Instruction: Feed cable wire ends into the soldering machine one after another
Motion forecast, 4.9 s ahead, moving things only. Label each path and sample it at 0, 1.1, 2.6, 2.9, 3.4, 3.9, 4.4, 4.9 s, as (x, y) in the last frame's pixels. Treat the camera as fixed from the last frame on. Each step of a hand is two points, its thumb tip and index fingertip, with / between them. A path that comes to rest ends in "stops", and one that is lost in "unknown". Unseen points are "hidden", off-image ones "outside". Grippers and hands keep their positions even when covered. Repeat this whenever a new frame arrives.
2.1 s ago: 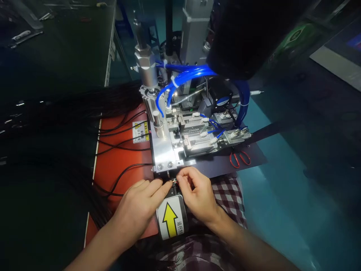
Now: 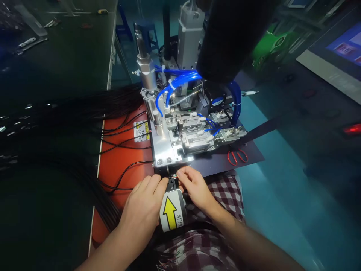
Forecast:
black cable with colored wire ends: (173, 178) (156, 186) hidden hidden hidden hidden hidden hidden
black cable with colored wire ends: hidden hidden (141, 221) (163, 202) (183, 194) (182, 195) stops
left hand: (158, 193)/(167, 181) (135, 208)/(151, 187) (130, 221)/(135, 227) (140, 208)/(144, 206) (183, 201)/(188, 204) (181, 199)/(182, 202) (182, 190)/(178, 196) (184, 198)/(183, 199)
right hand: (177, 171)/(179, 179) (175, 174)/(179, 183) (195, 185)/(196, 194) (189, 206)/(185, 201) (200, 194)/(194, 195) (185, 195)/(187, 200) (180, 200)/(184, 207) (185, 198)/(185, 202)

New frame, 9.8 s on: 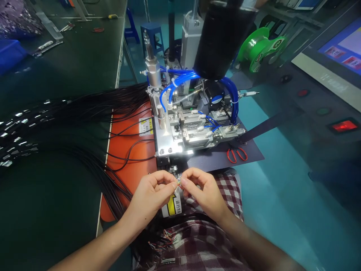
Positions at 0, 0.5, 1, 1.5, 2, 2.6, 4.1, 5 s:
black cable with colored wire ends: (178, 182) (178, 183) (173, 172) (175, 169) (174, 168) (176, 168) (175, 168) (173, 169)
left hand: (180, 181)/(177, 188) (180, 182)/(177, 189) (168, 174)/(171, 175) (162, 175)/(173, 169) stops
right hand: (181, 179)/(183, 184) (180, 179)/(185, 190) (182, 166)/(186, 175) (179, 163)/(182, 172) (179, 163)/(182, 171) (179, 163)/(181, 171) (179, 163)/(182, 172) (176, 163)/(176, 168)

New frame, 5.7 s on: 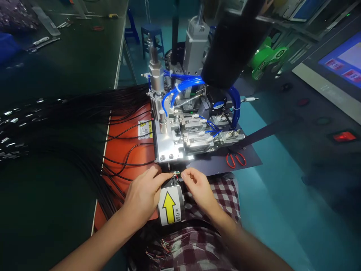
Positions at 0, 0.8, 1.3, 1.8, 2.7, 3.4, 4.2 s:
black cable with colored wire ends: (175, 175) (175, 173) (174, 173) (175, 173) (159, 178) hidden hidden
left hand: (161, 181)/(173, 175) (163, 184)/(172, 175) (163, 182)/(171, 176) (163, 182)/(173, 174) (136, 198)/(147, 180) (143, 216)/(145, 226) (168, 210)/(168, 207)
right hand: (179, 172)/(181, 179) (179, 167)/(180, 176) (177, 167)/(180, 175) (178, 167)/(180, 174) (184, 164)/(181, 173) (196, 169)/(195, 176) (188, 188)/(187, 198)

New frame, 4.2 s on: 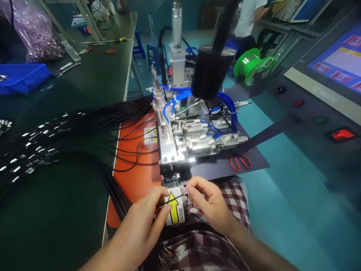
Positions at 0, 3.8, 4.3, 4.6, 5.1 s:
black cable with colored wire ends: (175, 198) hidden hidden hidden (185, 226)
right hand: (188, 187)/(188, 197) (187, 225)/(183, 220) unknown

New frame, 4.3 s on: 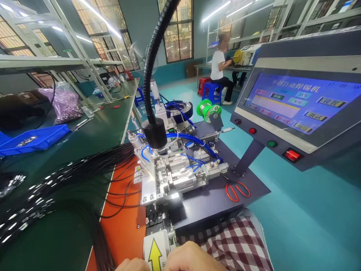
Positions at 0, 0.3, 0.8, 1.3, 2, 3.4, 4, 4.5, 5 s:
black cable with colored wire ends: hidden hidden outside (163, 256) (159, 234) (156, 238) (157, 235) (158, 237) (159, 243)

